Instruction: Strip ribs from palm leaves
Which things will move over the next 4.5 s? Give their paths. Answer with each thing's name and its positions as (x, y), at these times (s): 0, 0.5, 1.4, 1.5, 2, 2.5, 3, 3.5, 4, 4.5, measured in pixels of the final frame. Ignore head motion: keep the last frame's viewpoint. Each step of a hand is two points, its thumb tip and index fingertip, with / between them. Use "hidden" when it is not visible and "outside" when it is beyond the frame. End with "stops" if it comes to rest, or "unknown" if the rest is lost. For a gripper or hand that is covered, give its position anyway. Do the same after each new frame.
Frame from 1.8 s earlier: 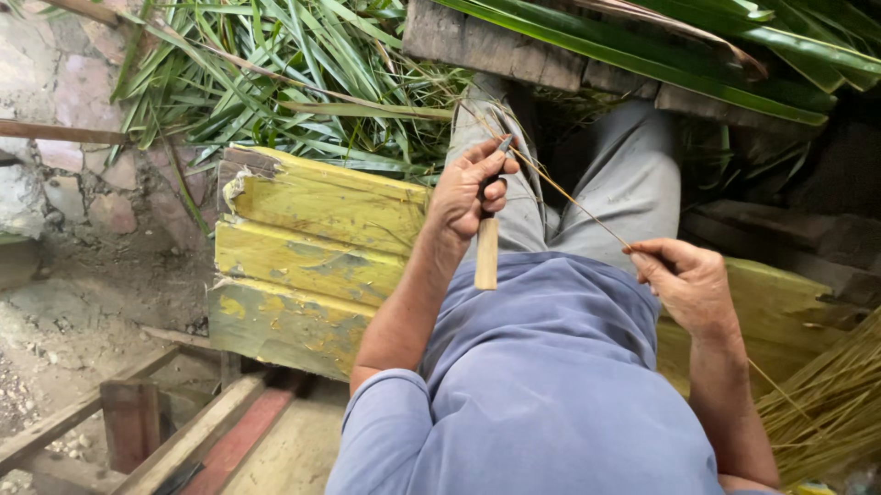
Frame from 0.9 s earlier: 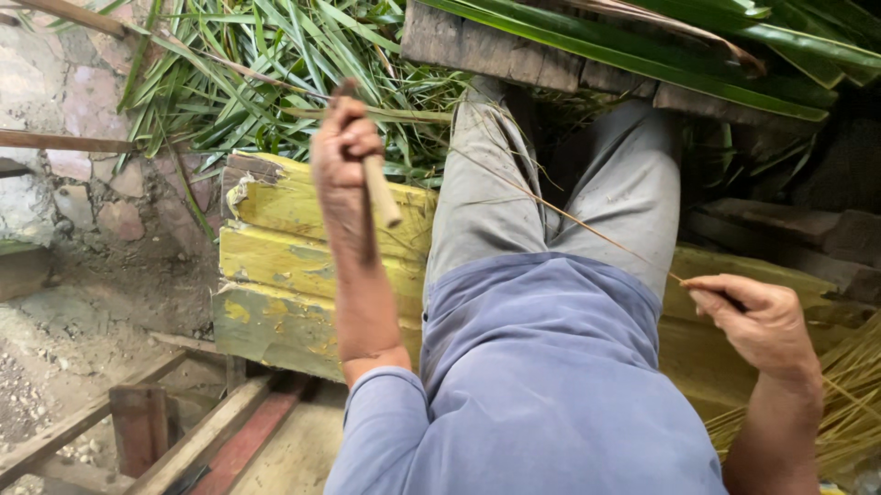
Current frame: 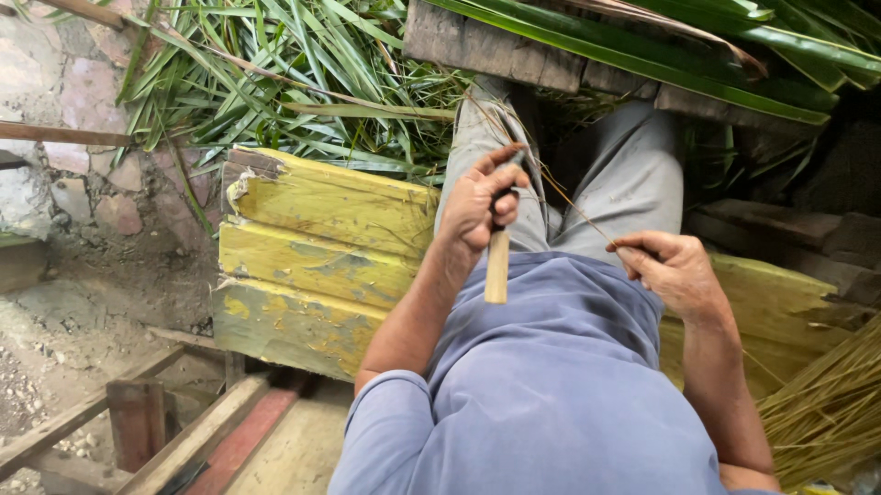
knife with wooden handle: (500, 230) (456, 192) (520, 244) (513, 237) (511, 244) (514, 241) (508, 233) (523, 245) (494, 214) (527, 256)
thin yellow palm rib: (603, 235) (638, 260) (597, 215) (597, 218) (608, 223) (595, 222) (608, 222) (596, 213) (609, 240) (598, 220)
left hand: (517, 170)/(521, 147) (456, 128)/(457, 111) (543, 178)/(548, 158) (535, 169)/(542, 149) (543, 179)/(544, 154) (543, 175)/(547, 152) (536, 169)/(533, 144) (552, 177)/(557, 158) (507, 141)/(512, 122) (565, 200)/(574, 177)
right hand: (620, 252)/(612, 247) (660, 282)/(650, 272) (604, 225)/(600, 217) (605, 231)/(600, 223) (622, 239)/(615, 230) (605, 235)/(602, 227) (618, 237)/(617, 227) (601, 220)/(597, 216) (618, 251)/(615, 244) (611, 235)/(604, 226)

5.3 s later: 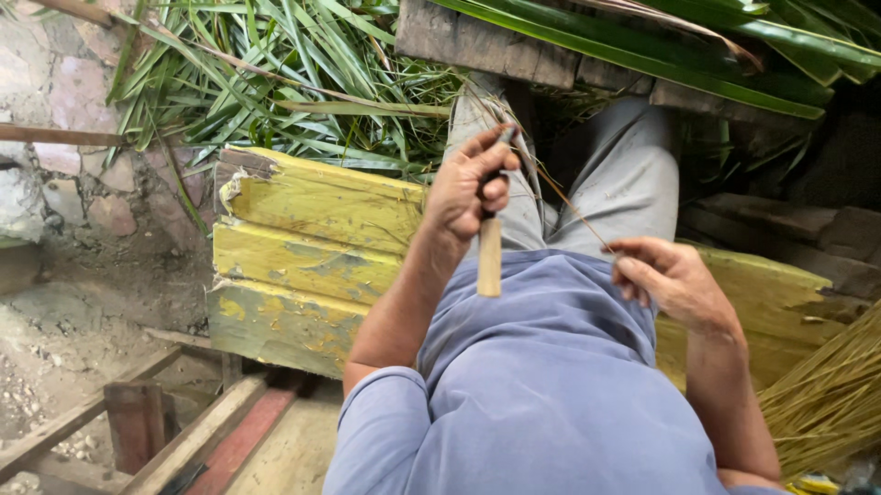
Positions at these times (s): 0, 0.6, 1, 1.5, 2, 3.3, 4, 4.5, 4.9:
knife with wooden handle: (490, 217) (507, 251) (475, 233) (514, 269) (497, 255) (499, 248) (501, 250) (473, 223) (486, 249)
thin yellow palm rib: (599, 238) (557, 186) (556, 212) (556, 194) (561, 212) (567, 203) (564, 203) (570, 232) (532, 184)
left hand: (505, 146)/(512, 131) (536, 187)/(542, 164) (495, 162)/(499, 135) (556, 219)/(562, 187) (534, 197)/(540, 172) (535, 193)/(540, 163) (539, 197)/(545, 166) (489, 157)/(489, 130) (511, 185)/(515, 159)
right hand: (620, 265)/(605, 249) (572, 196)/(567, 192) (568, 224)/(564, 224) (565, 206)/(566, 204) (570, 224)/(573, 221) (579, 219)/(579, 215) (578, 220)/(578, 216) (596, 259)/(579, 239) (543, 189)/(539, 187)

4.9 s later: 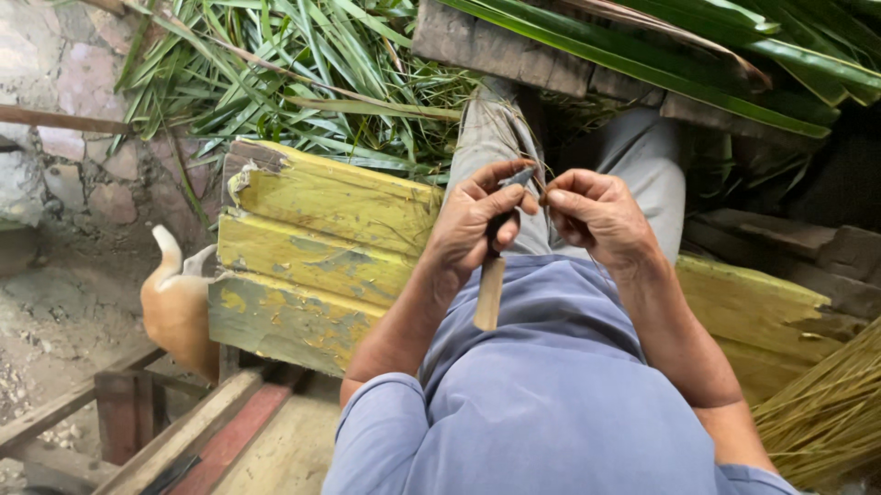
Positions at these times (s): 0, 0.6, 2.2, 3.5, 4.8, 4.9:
knife with wooden handle: (494, 250) (436, 204) (462, 241) (513, 259) (498, 248) (512, 266)
thin yellow palm rib: (542, 188) (550, 210) hidden (552, 193) (563, 195) (563, 191)
left hand: (522, 188)/(527, 163) (435, 127)/(437, 101) (486, 182)/(501, 156) (552, 213)/(563, 193) (530, 190)/(538, 161) (555, 215)/(566, 188)
right hand: (553, 194)/(549, 192) (563, 226)/(562, 223) unknown

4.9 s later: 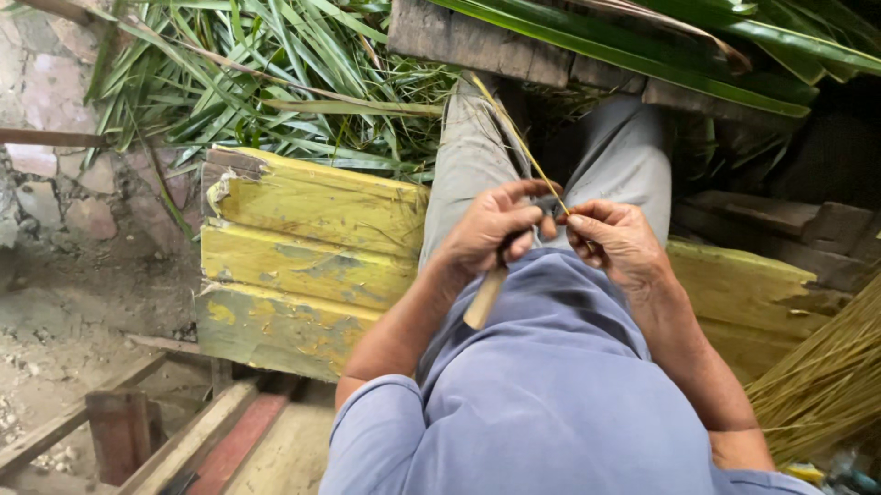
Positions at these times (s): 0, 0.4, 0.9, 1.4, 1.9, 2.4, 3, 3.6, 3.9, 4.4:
knife with wooden handle: (501, 264) (498, 251) (425, 168) (493, 229) (507, 242) (420, 161) (517, 262) (419, 165) (366, 202) (333, 224)
thin yellow palm rib: (548, 184) (555, 195) (554, 226) (552, 191) (550, 186) (575, 219) (549, 170) (571, 246) (628, 225) (844, 132)
left hand: (541, 210)/(551, 182) (536, 195)/(547, 172) (426, 108)/(426, 86) (517, 169)/(522, 144) (538, 189)/(545, 169) (413, 103)/(418, 90) (559, 213)/(571, 190) (417, 96)/(417, 68) (346, 137)/(349, 111) (304, 157)/(285, 136)
right hand: (569, 219)/(568, 215) (575, 225)/(572, 221) (578, 248)/(570, 251) (571, 220)/(572, 217) (572, 219)/(572, 212) (603, 251)/(598, 247) (580, 213)/(578, 216) (603, 272)/(596, 276) (685, 236)/(664, 230) outside

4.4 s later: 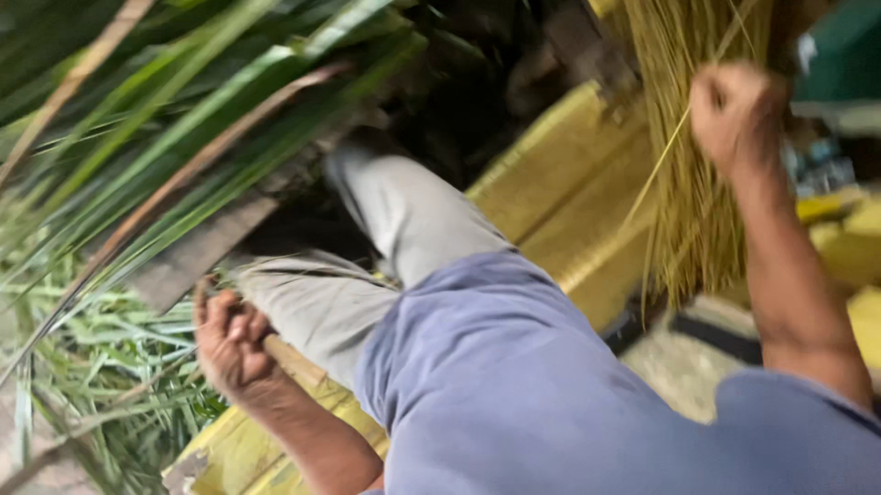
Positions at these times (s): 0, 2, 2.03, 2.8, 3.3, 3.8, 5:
knife with wooden handle: (273, 346) (404, 246) (405, 245) (406, 243) (407, 243) (438, 254) (442, 269)
long green palm leaf: hidden hidden hidden hidden (407, 63) (370, 157) (351, 153)
left hand: (229, 298)/(206, 286) (390, 202)/(390, 200) (389, 202)/(389, 200) (389, 200)/(390, 199) (389, 200)/(392, 196) (436, 200)/(436, 189) (443, 215)/(442, 200)

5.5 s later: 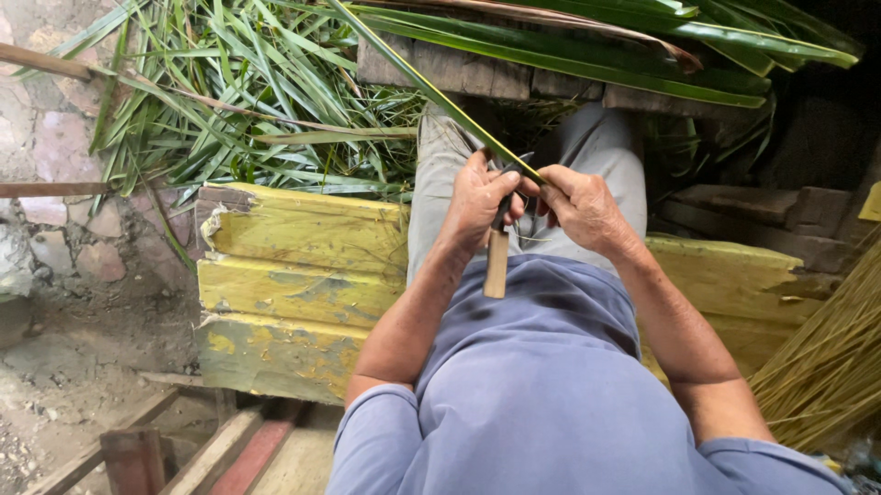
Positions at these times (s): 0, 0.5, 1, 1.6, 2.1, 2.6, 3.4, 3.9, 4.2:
knife with wooden handle: (500, 228) (475, 222) (442, 206) (483, 226) (446, 213) (463, 227) (304, 211) (348, 192) (348, 200)
long green palm leaf: (429, 89) (395, 107) (403, 135) (449, 146) (495, 169) (506, 188) hidden hidden (661, 159)
left hand: (517, 175)/(508, 151) (489, 171)/(478, 148) (450, 157)/(434, 143) (498, 182)/(482, 153) (443, 159)/(436, 150) (469, 178)/(458, 160) (285, 200)/(271, 197) (322, 171)/(309, 171) (327, 179)/(313, 176)
right hand: (540, 190)/(526, 185) (558, 210)/(548, 217) (618, 229)/(617, 241) (541, 200)/(530, 197) (616, 235)/(609, 218) (518, 195)/(511, 200) unknown

